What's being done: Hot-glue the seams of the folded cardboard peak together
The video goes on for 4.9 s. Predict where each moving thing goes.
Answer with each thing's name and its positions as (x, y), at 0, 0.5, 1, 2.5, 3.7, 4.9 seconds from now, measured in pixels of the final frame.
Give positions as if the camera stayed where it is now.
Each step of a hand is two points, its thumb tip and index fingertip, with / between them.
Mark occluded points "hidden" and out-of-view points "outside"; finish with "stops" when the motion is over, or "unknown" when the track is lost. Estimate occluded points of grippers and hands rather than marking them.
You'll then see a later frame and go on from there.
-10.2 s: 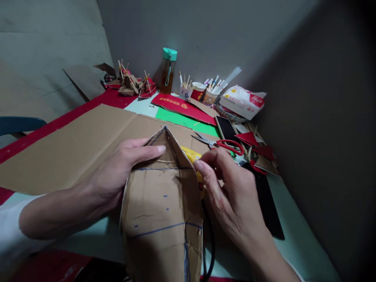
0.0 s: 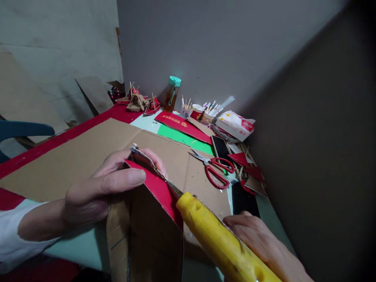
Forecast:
folded cardboard piece with pointed peak: (147, 223) (146, 222) (146, 216) (155, 217) (157, 218) (152, 222)
yellow hot glue gun: hidden hidden (215, 173) (197, 180) stops
left hand: (130, 175)/(153, 177) (127, 174)/(152, 172) (136, 168)/(152, 168) unknown

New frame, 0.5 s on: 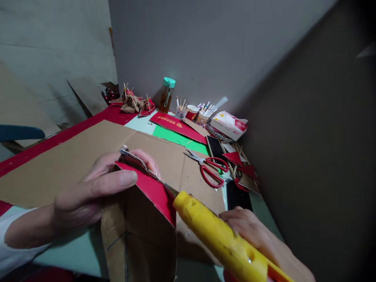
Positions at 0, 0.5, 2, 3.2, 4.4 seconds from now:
folded cardboard piece with pointed peak: (140, 223) (140, 218) (150, 218) (152, 219) (147, 224)
yellow hot glue gun: hidden (210, 172) (192, 180) stops
left hand: (120, 176)/(146, 174) (129, 169)/(146, 170) unknown

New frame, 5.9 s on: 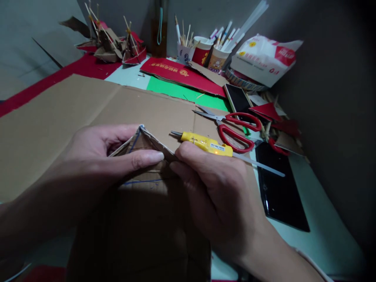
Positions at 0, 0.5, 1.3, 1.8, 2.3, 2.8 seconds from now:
folded cardboard piece with pointed peak: (146, 216) (148, 221) (147, 223) (145, 222) (143, 221) (142, 225)
left hand: (164, 153)/(161, 151) (161, 138)/(165, 133) (163, 142)/(149, 160) (169, 151)/(157, 155) (160, 165)/(167, 134) (156, 163)/(172, 127)
right hand: (186, 176)/(184, 186) (185, 177)/(191, 192) (185, 178)/(186, 191) (185, 176)/(185, 193) (184, 175)/(180, 190) (180, 177)/(180, 192)

